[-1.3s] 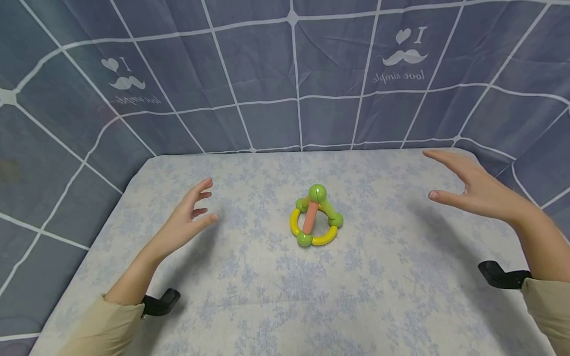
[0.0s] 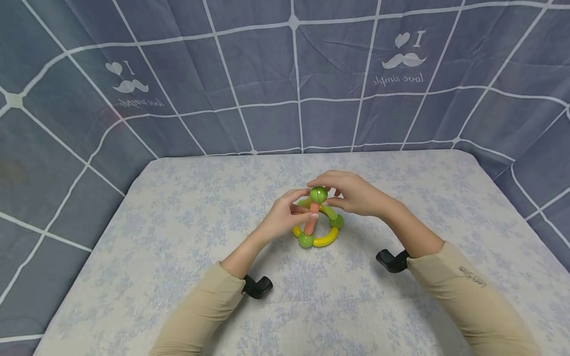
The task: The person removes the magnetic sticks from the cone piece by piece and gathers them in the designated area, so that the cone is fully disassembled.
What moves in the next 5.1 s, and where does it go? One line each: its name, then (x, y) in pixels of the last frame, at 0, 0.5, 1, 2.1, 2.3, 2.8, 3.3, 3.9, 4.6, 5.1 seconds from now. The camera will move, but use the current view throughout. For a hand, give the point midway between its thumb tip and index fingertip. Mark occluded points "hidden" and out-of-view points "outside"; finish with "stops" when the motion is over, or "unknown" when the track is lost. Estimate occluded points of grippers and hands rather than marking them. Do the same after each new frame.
green magnetic ball: (318, 195) (318, 198) (319, 199) (340, 186) (346, 185) (358, 182) (363, 177) stops
right hand: (315, 196) (313, 201) (313, 202) (331, 191) (338, 189) (351, 184) (358, 177) (363, 176) (363, 176) (368, 171)

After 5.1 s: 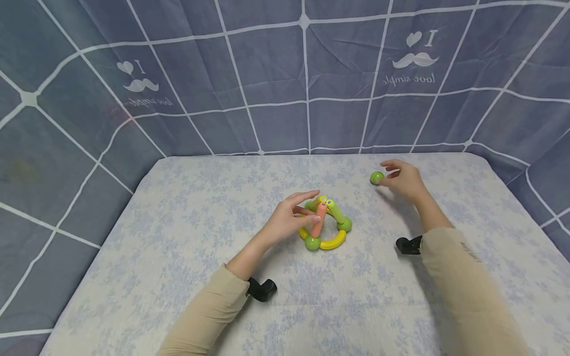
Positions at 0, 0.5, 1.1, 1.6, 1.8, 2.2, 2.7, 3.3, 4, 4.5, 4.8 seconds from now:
light green magnetic stick: (336, 212) (336, 212) (336, 212) (336, 211) (336, 210) (341, 209) (343, 205) (342, 202) (350, 192) (370, 181) (381, 178)
left hand: (317, 205) (303, 207) stops
right hand: (377, 173) (365, 185) (340, 213) (332, 220) (333, 221) (338, 223) (336, 217) (337, 214) (342, 203) (363, 193) (374, 188)

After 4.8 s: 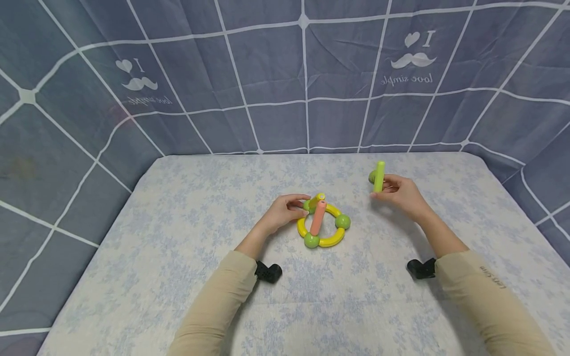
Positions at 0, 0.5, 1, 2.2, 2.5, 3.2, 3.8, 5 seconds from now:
light green magnetic stick: (379, 177) (389, 177) (392, 175) (386, 175) stops
left hand: (306, 206) (306, 206) (306, 206) (306, 206) (306, 206) (296, 214) (303, 227) (310, 238)
right hand: (372, 187) (384, 185) (389, 183) (385, 182) (385, 182) (384, 186) (347, 209) (311, 232)

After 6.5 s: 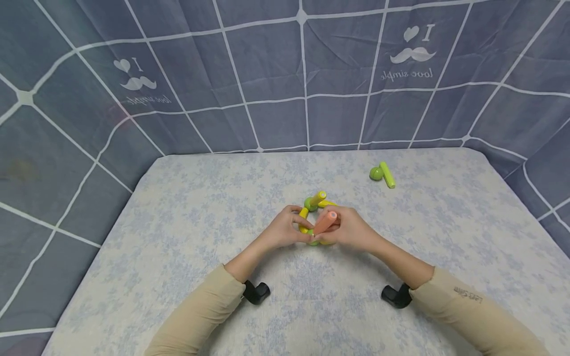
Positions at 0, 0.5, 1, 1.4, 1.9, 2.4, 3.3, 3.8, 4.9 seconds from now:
salmon pink magnetic stick: (325, 222) (355, 203) (391, 186) (405, 180) (409, 174) (404, 170) (396, 172) stops
left hand: (312, 235) (311, 235) (311, 235) (311, 235) (311, 235) (311, 235) (311, 234) (310, 230) (308, 202)
right hand: (315, 234) (346, 215) (382, 199) (398, 189) (404, 181) (402, 177) (398, 178) (401, 173) (321, 200)

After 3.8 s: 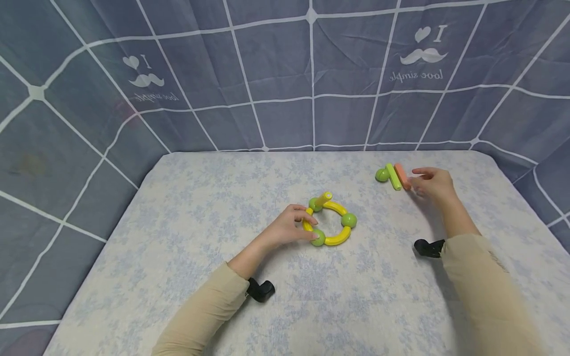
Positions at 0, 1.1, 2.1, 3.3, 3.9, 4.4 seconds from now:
straight yellow magnetic stick: (323, 199) (323, 199) (321, 194) (320, 182) (319, 183) (314, 186)
left hand: (314, 231) (313, 203) stops
right hand: (408, 176) (326, 201) (315, 199) (315, 185) (314, 186) (309, 189)

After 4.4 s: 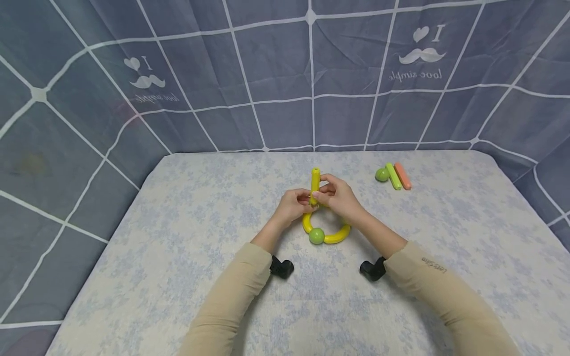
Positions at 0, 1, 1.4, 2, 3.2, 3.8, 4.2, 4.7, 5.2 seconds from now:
straight yellow magnetic stick: (314, 186) (369, 174) (395, 172) (421, 174) (413, 173) stops
right hand: (310, 188) (368, 173) (392, 171) (418, 173) (414, 175) (414, 174) (396, 170) (345, 194) (324, 205)

